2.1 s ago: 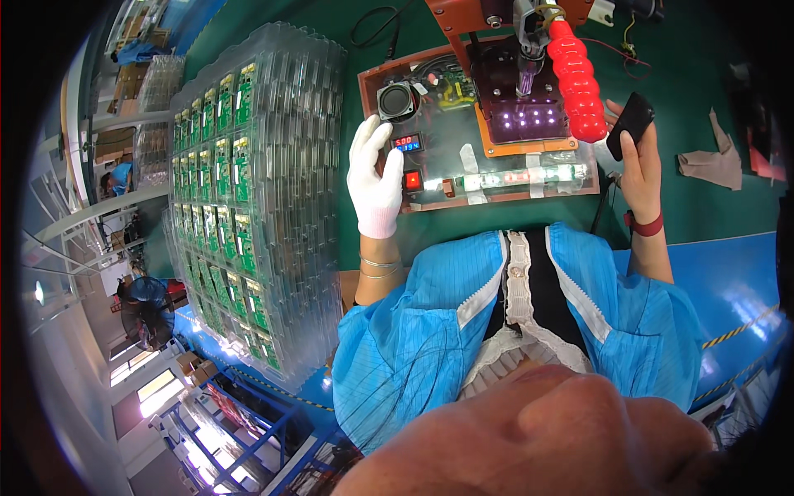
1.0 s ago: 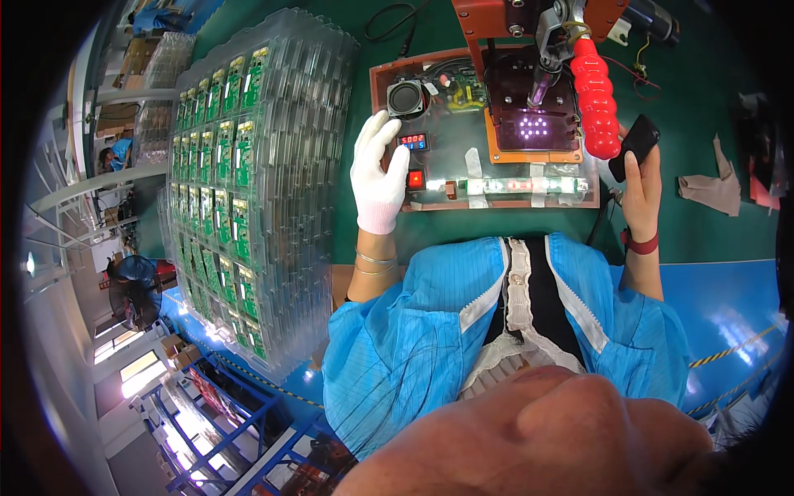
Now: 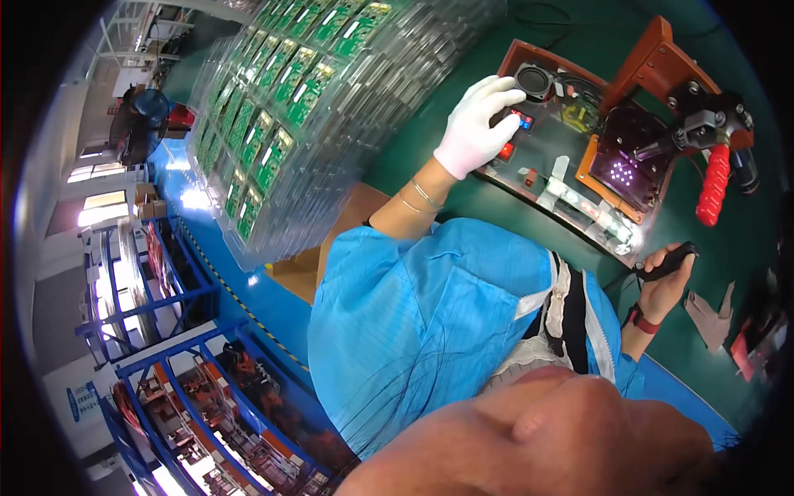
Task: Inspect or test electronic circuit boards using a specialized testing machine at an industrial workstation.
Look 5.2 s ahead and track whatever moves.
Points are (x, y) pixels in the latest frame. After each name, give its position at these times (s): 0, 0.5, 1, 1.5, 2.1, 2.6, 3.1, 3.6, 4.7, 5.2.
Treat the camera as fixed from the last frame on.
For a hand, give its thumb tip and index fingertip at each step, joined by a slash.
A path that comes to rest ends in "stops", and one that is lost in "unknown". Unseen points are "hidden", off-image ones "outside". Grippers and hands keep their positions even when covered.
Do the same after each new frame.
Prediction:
black smartphone: (667, 262) (664, 259) (596, 268) (592, 259) (603, 268) (591, 258) (597, 258) (601, 255) stops
left hand: (506, 120)/(514, 97) (507, 132)/(519, 107) (533, 178)/(554, 164) (542, 192)/(560, 180) (546, 202)/(565, 194) (536, 200)/(551, 189) stops
right hand: (688, 251)/(668, 241) (666, 256)/(661, 239) (603, 262)/(608, 245) (595, 256)/(603, 237) (599, 259)/(612, 240) (597, 265)/(613, 239) (594, 261)/(615, 234) stops

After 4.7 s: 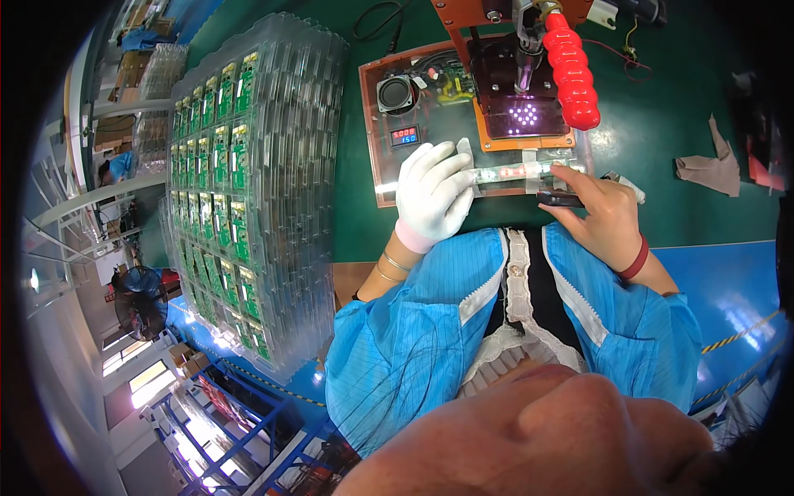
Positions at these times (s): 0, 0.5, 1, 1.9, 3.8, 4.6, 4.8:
black smartphone: (561, 198) (561, 198) (564, 197) (577, 193) (611, 161) (601, 163) (600, 163)
right hand: (554, 204)/(558, 168) (553, 202)/(558, 167) (552, 203)/(559, 168) (556, 203)/(562, 165) (625, 134)/(589, 141) (608, 150)/(576, 127) (609, 149)/(577, 126)

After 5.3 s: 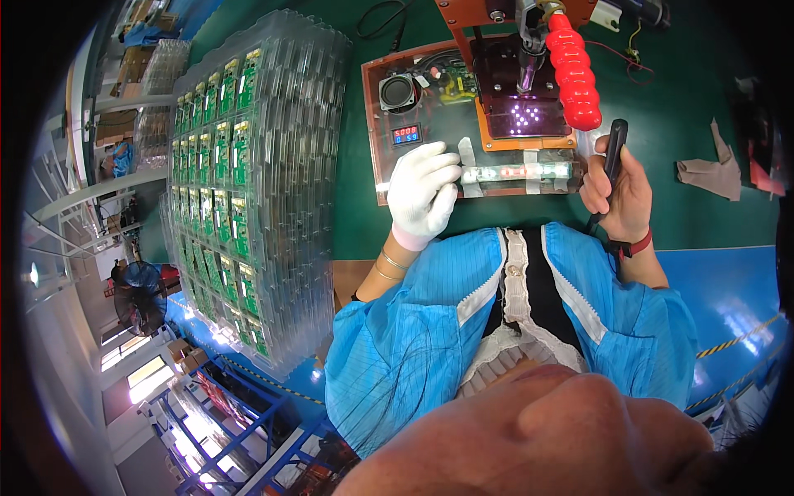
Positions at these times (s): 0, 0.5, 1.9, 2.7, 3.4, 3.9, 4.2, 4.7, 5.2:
black smartphone: (612, 161) (618, 160) (648, 144) hidden hidden hidden hidden hidden hidden
toggle clamp lever with red handle: (573, 73) (573, 73) (573, 73) outside hidden hidden hidden hidden hidden
green circuit board: (526, 119) (526, 119) (526, 119) (526, 119) (538, 126) (200, 301) (210, 290) hidden hidden
left hand: (459, 185)/(461, 172) (459, 185)/(460, 172) (408, 169)/(381, 130) (474, 155)/(472, 119) (497, 141)/(521, 126) (201, 313)/(194, 299) (214, 303)/(211, 293) (222, 259)/(214, 247) (214, 254)/(203, 239)
right hand: (624, 149)/(593, 139) (633, 146)/(602, 125) (623, 148)/(626, 120) unknown

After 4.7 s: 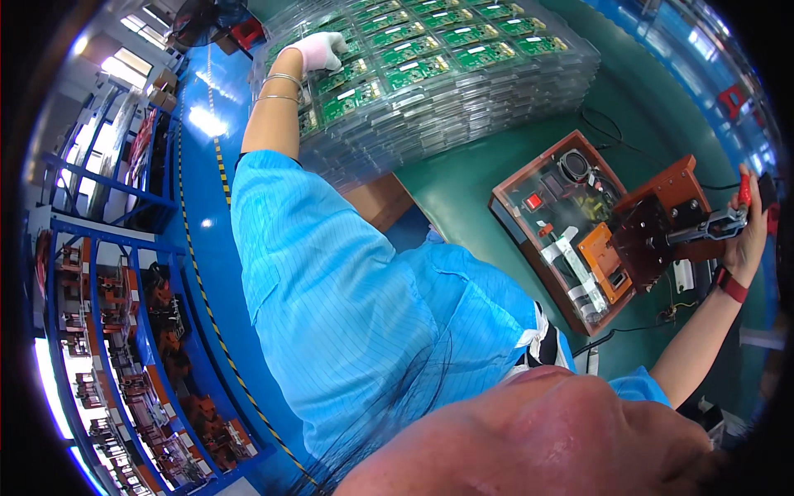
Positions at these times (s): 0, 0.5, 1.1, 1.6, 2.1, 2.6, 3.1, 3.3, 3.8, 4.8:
black smartphone: (770, 213) hidden hidden hidden hidden hidden (685, 357) (658, 334) (607, 336) (624, 340)
toggle clamp lever with red handle: (744, 190) (742, 188) hidden hidden hidden hidden (648, 288) stops
green circuit board: (340, 53) (366, 36) (605, 268) (609, 274) (611, 276) (612, 264) stops
left hand: (331, 66)/(338, 53) (364, 52)/(374, 37) (577, 249)/(595, 251) (582, 259)/(603, 265) (574, 287)/(592, 266) (542, 226)/(563, 210) (523, 192)/(543, 170) (524, 193)/(550, 173) (519, 183)/(540, 168) (519, 184)/(540, 172)
right hand: (754, 186)/(745, 168) (755, 184)/(746, 168) (752, 166)/(742, 161) (750, 168)/(740, 162) (752, 169)/(742, 163) (715, 231)/(723, 210) (654, 311)/(684, 295) (635, 320)/(656, 307) (589, 331)/(616, 314) (627, 334)/(627, 323)

